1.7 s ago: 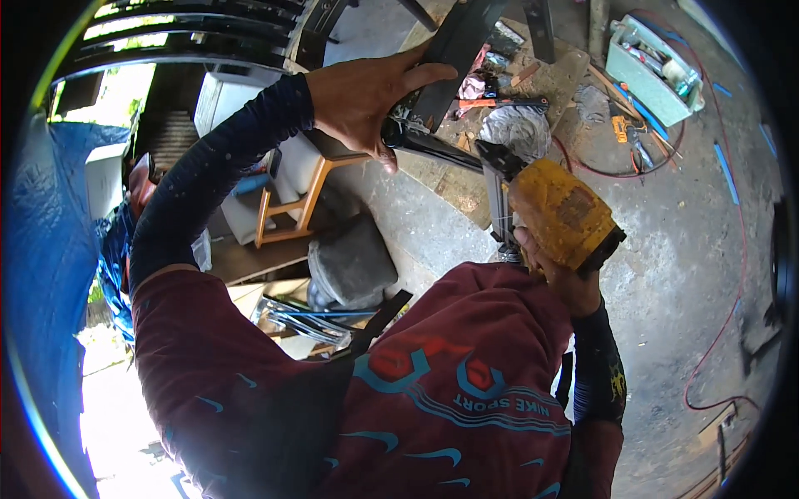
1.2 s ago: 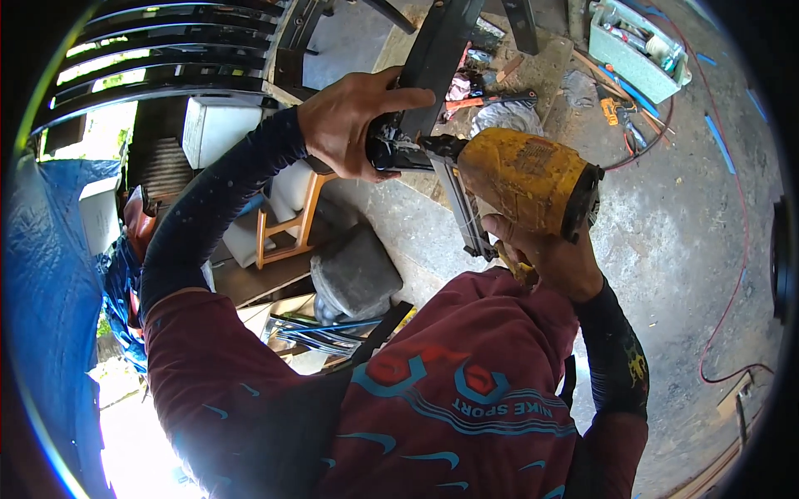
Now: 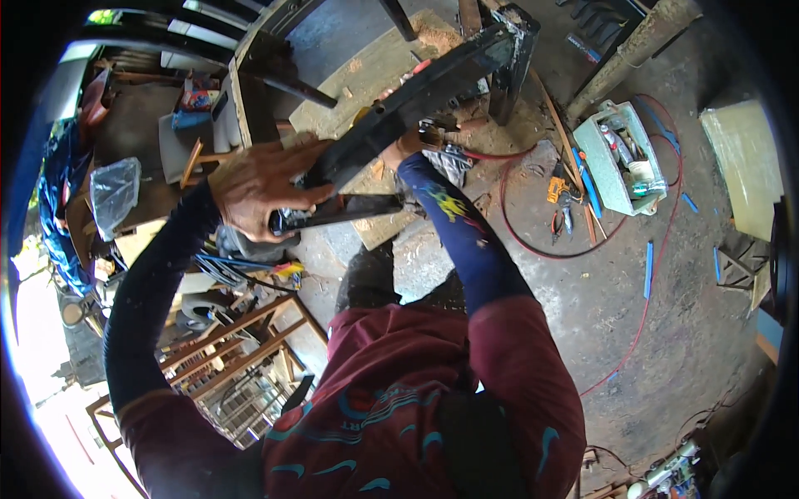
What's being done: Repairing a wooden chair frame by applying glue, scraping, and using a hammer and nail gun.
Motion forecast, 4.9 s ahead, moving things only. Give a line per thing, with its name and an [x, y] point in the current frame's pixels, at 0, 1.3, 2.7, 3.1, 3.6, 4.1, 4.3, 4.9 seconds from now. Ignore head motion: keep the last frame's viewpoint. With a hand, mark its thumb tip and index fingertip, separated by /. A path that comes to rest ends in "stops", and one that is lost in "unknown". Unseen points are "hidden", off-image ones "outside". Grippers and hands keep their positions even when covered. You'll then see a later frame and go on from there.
yellow pneumatic nail gun: [406, 128] [371, 117] stops
claw hammer with orange handle: hidden [413, 141] [288, 293] [309, 270] [326, 259] [328, 268] [322, 266] [318, 264]
left hand: [281, 226]/[331, 190] [290, 228]/[341, 189] [477, 108]/[472, 118] [477, 105]/[479, 111] [493, 106]/[489, 117] [485, 145]/[492, 100] [504, 131]/[494, 125] [480, 136]/[483, 125]
right hand: [382, 132]/[383, 112] [405, 144]/[420, 141] [302, 304]/[308, 294] [321, 278]/[332, 268] [331, 274]/[347, 262] [337, 285]/[349, 273] [330, 281]/[344, 270] [327, 283]/[337, 279]

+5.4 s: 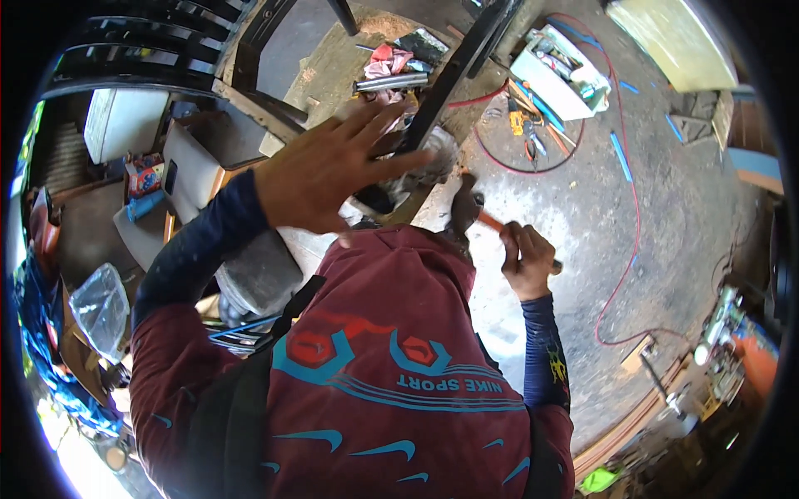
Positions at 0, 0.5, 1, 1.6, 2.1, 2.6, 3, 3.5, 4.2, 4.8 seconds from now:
yellow pneumatic nail gun: [390, 95] [390, 95] [390, 95] [390, 95] [390, 95] [390, 95] [390, 95] [390, 95] [404, 102] [480, 175]
claw hammer with orange handle: [492, 223] [395, 78] [372, 76] [372, 76] [372, 76] [372, 76] hidden hidden hidden hidden
left hand: [358, 221]/[437, 147] [355, 235]/[415, 157] [339, 210]/[263, 166] [303, 181]/[282, 144] [432, 160]/[396, 101] [437, 162]/[397, 111] [437, 163]/[408, 96] [405, 132]/[384, 125] [394, 153]/[352, 91] [396, 146]/[362, 94]
right hand: [498, 231]/[504, 223] [394, 87]/[384, 74] [522, 46]/[466, 35] [509, 15]/[479, 32] [505, 26]/[472, 29] [494, 25]/[461, 23] [479, 20]/[450, 29] [464, 39]/[449, 36] [365, 113]/[364, 98] [471, 208]/[464, 175]

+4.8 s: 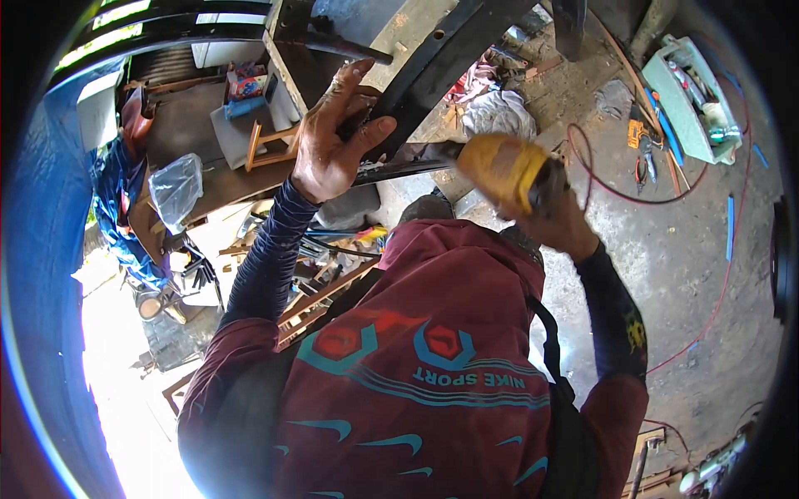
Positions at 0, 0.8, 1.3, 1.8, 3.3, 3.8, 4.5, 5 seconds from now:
yellow pneumatic nail gun: [506, 175] [453, 202] [467, 193] [466, 187] [462, 187] [468, 185] [477, 183] [482, 175]
left hand: [391, 122]/[364, 61] [389, 125]/[364, 67] [392, 123]/[364, 72] [392, 124]/[371, 73] [393, 122]/[376, 73] stops
right hand: [500, 208]/[506, 167] [458, 253]/[463, 209] [465, 237]/[460, 207] [455, 228]/[458, 192] [448, 233]/[445, 192] [450, 224]/[446, 190] [459, 227]/[450, 189] [459, 209]/[462, 198]

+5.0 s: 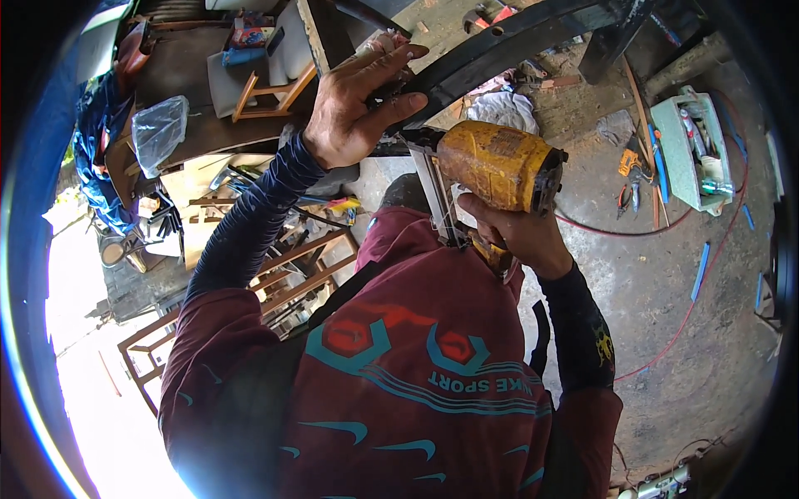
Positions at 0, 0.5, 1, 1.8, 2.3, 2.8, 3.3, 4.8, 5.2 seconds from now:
yellow pneumatic nail gun: [489, 172] [487, 177] [486, 177] [496, 175] [488, 176] [500, 161] [487, 129] [448, 130] [448, 128]
left hand: [421, 103]/[418, 51] [415, 99]/[415, 48] [419, 102]/[419, 51] [422, 100]/[418, 47] [422, 101]/[418, 54] [399, 99]/[395, 48] [374, 107]/[361, 46] [263, 134]/[285, 94] [250, 139]/[284, 92]
right hand: [462, 200]/[464, 189] [453, 203]/[458, 195] [455, 206]/[458, 191] [464, 204]/[474, 191] [456, 193]/[464, 180] [489, 181]/[473, 181] [487, 146]/[462, 154] [453, 154]/[450, 157] [453, 155]/[456, 160]

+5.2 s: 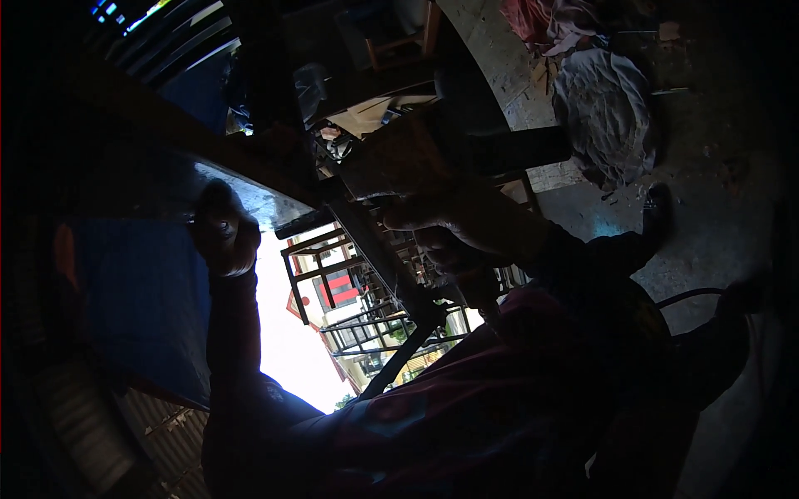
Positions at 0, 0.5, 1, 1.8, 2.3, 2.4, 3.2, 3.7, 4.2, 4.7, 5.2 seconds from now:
yellow pneumatic nail gun: [397, 172] [397, 179] [429, 171] [370, 399] [326, 327] [332, 314] [252, 302] [202, 250] [177, 268] [204, 385] [665, 479]
left hand: [239, 214]/[226, 197] [239, 217]/[223, 193] [204, 233]/[194, 163] [436, 193]/[427, 140] [481, 166]/[444, 109] [488, 156]/[452, 106] [481, 142]/[461, 117] [474, 133]/[455, 109] [476, 135]/[457, 110] [513, 165]/[464, 118] [563, 224]/[567, 203]
right hand: [387, 220]/[402, 222] [387, 228]/[389, 228] [419, 229]/[429, 226] [393, 369]/[406, 378] [365, 313]/[379, 349] [369, 305]/[384, 344] [292, 308]/[316, 305] [231, 264]/[236, 270] [208, 284]/[214, 277] [288, 393]/[269, 359] [623, 485]/[642, 498]

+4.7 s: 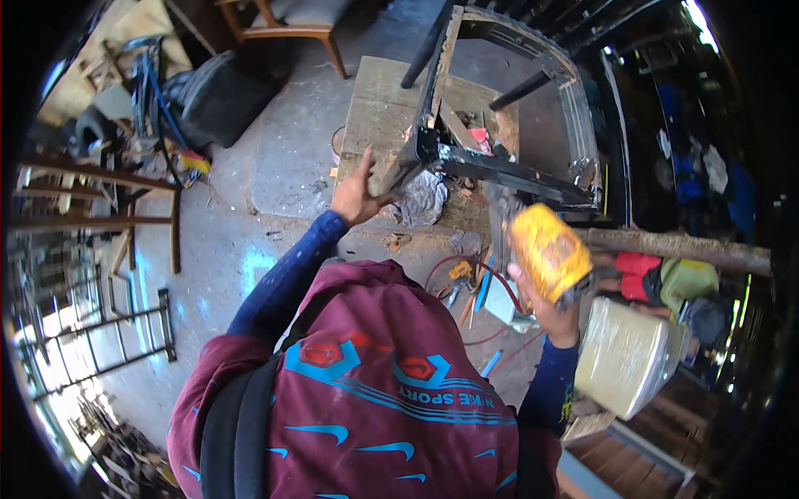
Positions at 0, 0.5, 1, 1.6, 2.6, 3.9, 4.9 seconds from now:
yellow pneumatic nail gun: [546, 253] [463, 342] [421, 401] [515, 324] [515, 225] [543, 119] [529, 147]
left hand: [390, 196]/[369, 151] [286, 242]/[285, 227] [267, 267]/[268, 265] [360, 214]/[366, 165] [404, 198]/[409, 154] [371, 154]/[365, 126] [459, 109]/[461, 126]
right hand: [508, 273]/[514, 251] [446, 361]/[458, 359] [405, 416]/[412, 420] [481, 326]/[495, 317] [482, 249]/[496, 227] [528, 145]/[548, 145] [499, 147]/[520, 175]

